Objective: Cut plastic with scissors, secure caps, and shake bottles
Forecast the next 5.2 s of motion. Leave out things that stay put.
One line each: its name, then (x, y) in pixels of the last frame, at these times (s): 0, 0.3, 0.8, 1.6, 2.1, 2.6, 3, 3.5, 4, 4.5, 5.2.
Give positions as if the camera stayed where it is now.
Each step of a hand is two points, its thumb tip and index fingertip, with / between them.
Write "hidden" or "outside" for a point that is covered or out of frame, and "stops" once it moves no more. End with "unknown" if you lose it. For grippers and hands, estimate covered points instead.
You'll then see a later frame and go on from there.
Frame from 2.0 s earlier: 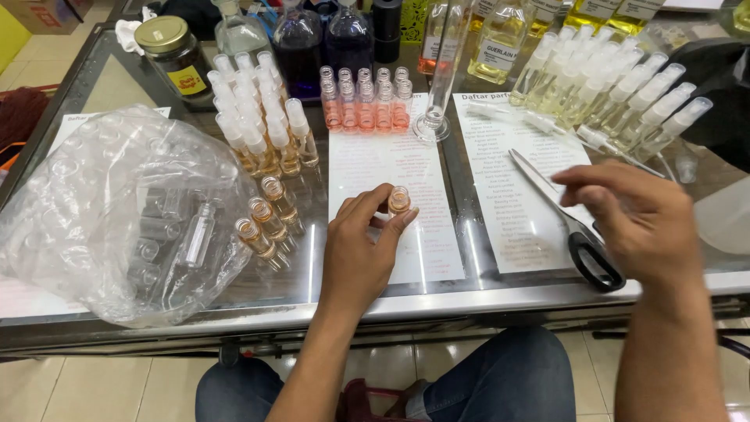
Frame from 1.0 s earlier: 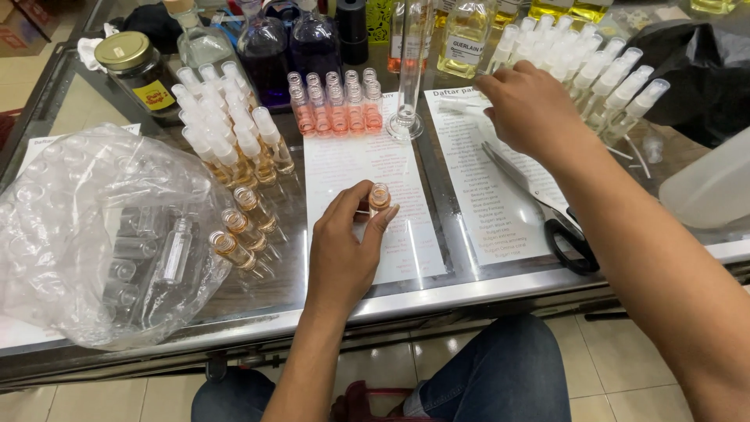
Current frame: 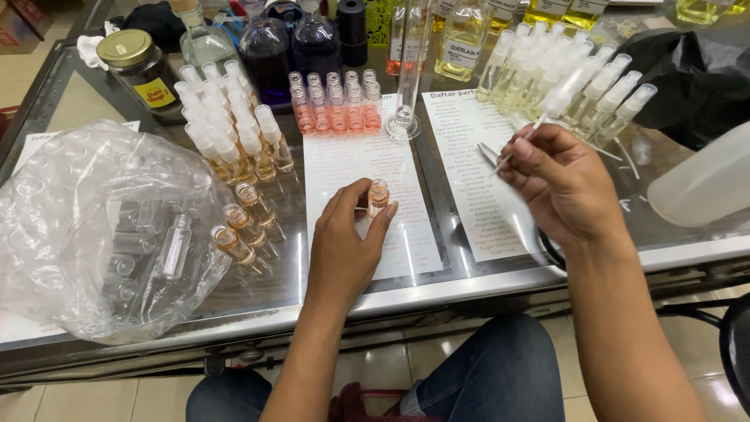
white spray cap with dip tube: (561, 96) (572, 164) (545, 212) (478, 198) (482, 192) hidden hidden hidden hidden hidden (500, 214)
black-handled scissors: (533, 209) (533, 209) (533, 209) (536, 212) (583, 230) (525, 267) (527, 266) (528, 268) (521, 266) (517, 264) (546, 214)
left hand: (391, 208)/(379, 187) (380, 204)/(356, 181) (490, 189)/(493, 188) (479, 189)/(485, 203) (483, 190)/(487, 206) (502, 200)/(505, 215) (505, 205)/(509, 221) (509, 208)/(511, 224) (508, 209)/(512, 224) (507, 206)/(506, 225) (504, 205)/(504, 210)
right hand: (517, 148)/(530, 141) (510, 176)/(511, 168) (495, 202)/(497, 195) (558, 252)/(574, 215) (587, 289)/(595, 256) (517, 317)/(522, 306) (516, 309)/(528, 310) (515, 303)/(525, 314) (504, 302)/(519, 316) (499, 292)/(520, 318) (548, 251)/(589, 245)

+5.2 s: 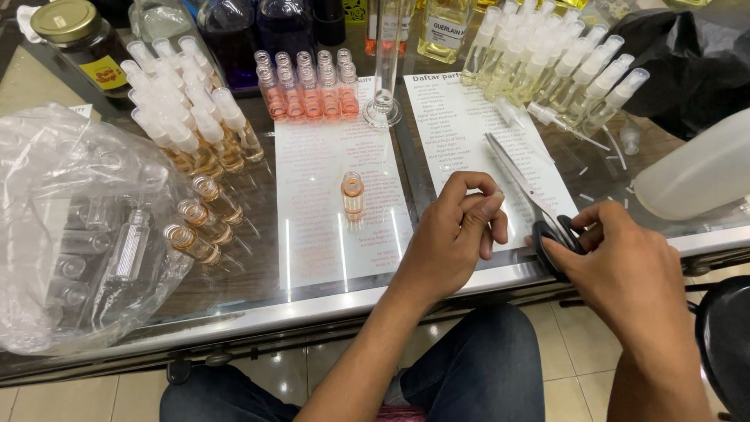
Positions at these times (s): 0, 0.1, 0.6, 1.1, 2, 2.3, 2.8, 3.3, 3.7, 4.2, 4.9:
white spray cap with dip tube: (492, 211) (491, 212) (500, 255) (571, 187) (370, 157) (362, 170) (356, 167) (361, 169) stops
left hand: (496, 199)/(496, 204) (496, 200)/(493, 206) (507, 219)/(513, 224) (393, 209)/(356, 160) (375, 196)/(365, 182) (374, 189)/(369, 186) (360, 199)/(371, 197) (371, 193)/(369, 197) (371, 196)/(367, 184) (370, 195)/(359, 178) (371, 199)/(357, 177)
right hand: (540, 245)/(582, 238) (544, 236)/(582, 228) (503, 272)/(509, 224) (536, 208)/(554, 164) (378, 178)/(366, 163) (394, 152)/(354, 173) (355, 182)/(401, 176) (369, 195)/(364, 166) (345, 174)/(383, 163) (364, 190)/(378, 170) (353, 194)/(377, 167)

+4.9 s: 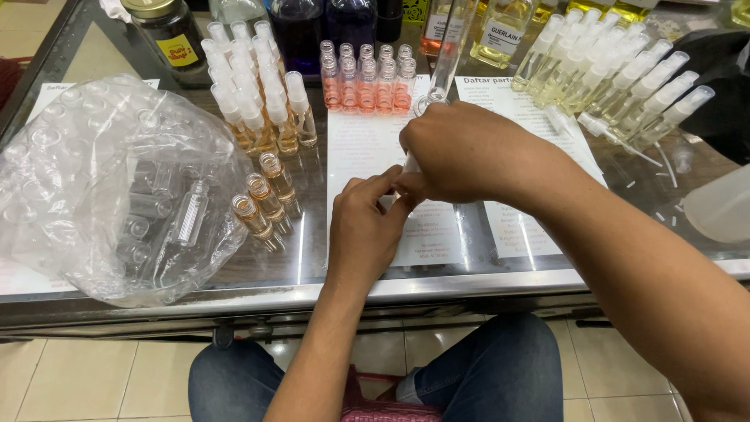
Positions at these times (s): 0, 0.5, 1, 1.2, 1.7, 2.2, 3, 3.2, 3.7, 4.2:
small glass vial of amber perfume: (401, 195) (402, 194) (403, 194) (405, 194) (407, 195) (392, 206) (410, 184) (399, 176) (408, 186) (393, 178)
white spray cap with dip tube: (410, 165) (412, 161) (412, 162) (412, 165) (416, 163) (406, 178) (426, 152) (415, 145) (424, 157) (408, 149)
left hand: (414, 194)/(402, 172) (417, 192)/(407, 172) (421, 193)/(402, 171) (418, 191)/(402, 169) (427, 198)/(412, 177) (410, 204)/(406, 224) (439, 179)/(429, 193) (418, 171)/(415, 190) (440, 171)/(430, 184) (406, 168)/(405, 189)
right hand: (400, 187)/(425, 164) (402, 180)/(423, 168) (410, 184)/(422, 166) (409, 194)/(401, 166) (404, 184)/(420, 175) (390, 207)/(383, 198) (412, 176)/(399, 170) (396, 170)/(388, 156) (407, 181)/(396, 176) (389, 171)/(381, 159)

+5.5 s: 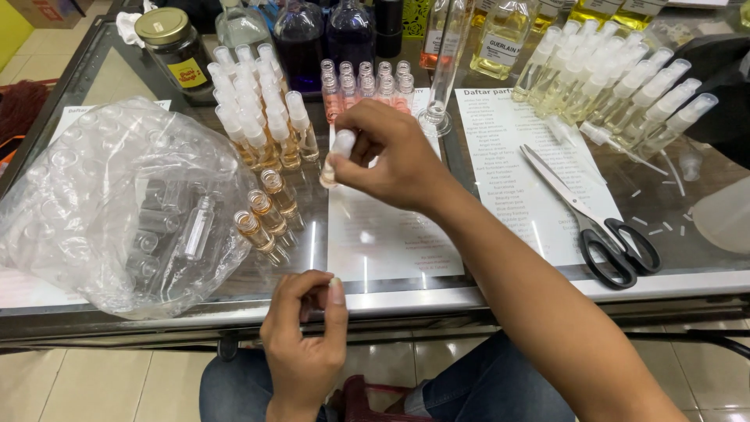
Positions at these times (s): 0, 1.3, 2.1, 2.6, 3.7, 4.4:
small glass vial of amber perfume: (330, 172) (493, 129) (503, 123) (459, 217) (501, 133) (419, 164)
white spray cap with dip tube: (342, 144) (495, 180) (484, 189) (496, 171) (490, 194) (473, 178)
left hand: (335, 286)/(329, 282) (418, 202)/(416, 212) (420, 205)/(418, 218) (421, 205)/(417, 218) (421, 206)/(420, 219) (424, 246)/(422, 255)
right hand: (333, 160)/(337, 140) (513, 168)/(496, 170) (505, 172)/(485, 175) (499, 172)/(482, 170) (512, 177)/(489, 168) (466, 182)/(463, 166)

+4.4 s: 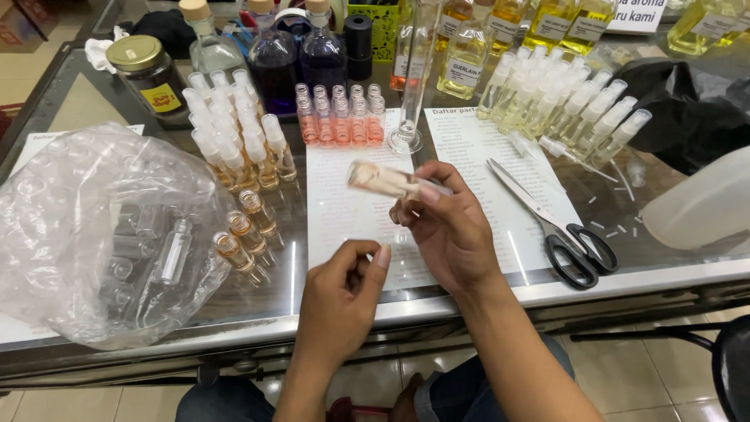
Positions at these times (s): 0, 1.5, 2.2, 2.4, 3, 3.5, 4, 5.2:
small glass vial of amber perfume: (380, 179) hidden (291, 177) stops
white spray cap with dip tube: (431, 190) (277, 147) stops
small glass vial of amber perfume: (259, 213) (255, 214) (363, 202) (406, 203) (415, 207) (417, 209) (416, 210) (410, 206)
left hand: (388, 258)/(388, 266) (376, 275)/(376, 292) (372, 236)/(340, 212) (421, 222)/(395, 192) (432, 216)/(418, 201) (431, 220)/(420, 207) (430, 221)/(417, 208) (441, 215)/(386, 163)
right hand: (422, 194)/(420, 179) (251, 219)/(242, 197) (361, 199)/(363, 194) (406, 205)/(409, 192) (475, 213)/(474, 188) (621, 210)/(616, 206) (616, 226)/(617, 216) (556, 185)/(553, 170)

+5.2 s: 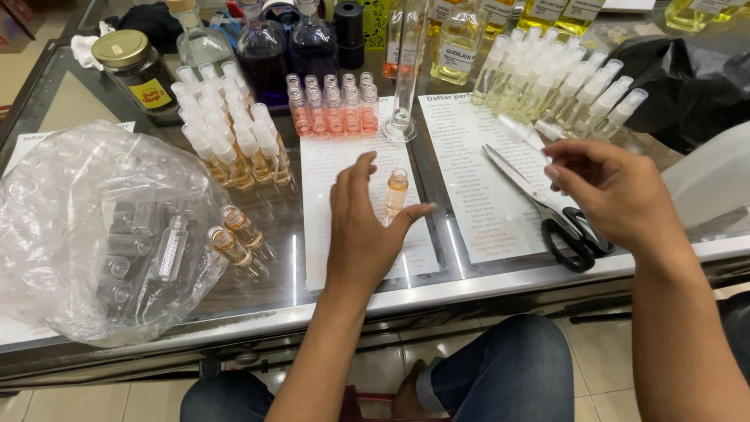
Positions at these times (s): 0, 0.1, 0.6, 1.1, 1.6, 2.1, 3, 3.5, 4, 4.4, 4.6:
black-handled scissors: (545, 207) (545, 207) (545, 207) (545, 207) (547, 214) (559, 210) (634, 253) (498, 312) (491, 304) stops
white spray cap with dip tube: (521, 132) (501, 168) (455, 253) (432, 261) (417, 260) (417, 261) (445, 253) (449, 262) stops
left hand: (432, 205)/(376, 154) (415, 210)/(370, 173) (447, 255)/(449, 261) (447, 254)/(454, 245) (444, 250)/(441, 251) (444, 251)/(446, 248) (470, 233)/(469, 242) (481, 239)/(479, 247) stops
right hand: (549, 171)/(545, 156) (536, 198)/(532, 182) (464, 258)/(466, 250) (463, 240)/(462, 229) (557, 249)/(560, 222) (590, 237)/(599, 199) (611, 299)/(628, 281) (482, 346)/(481, 347) (474, 336)/(480, 356) (470, 333)/(483, 358) (466, 327)/(487, 362)

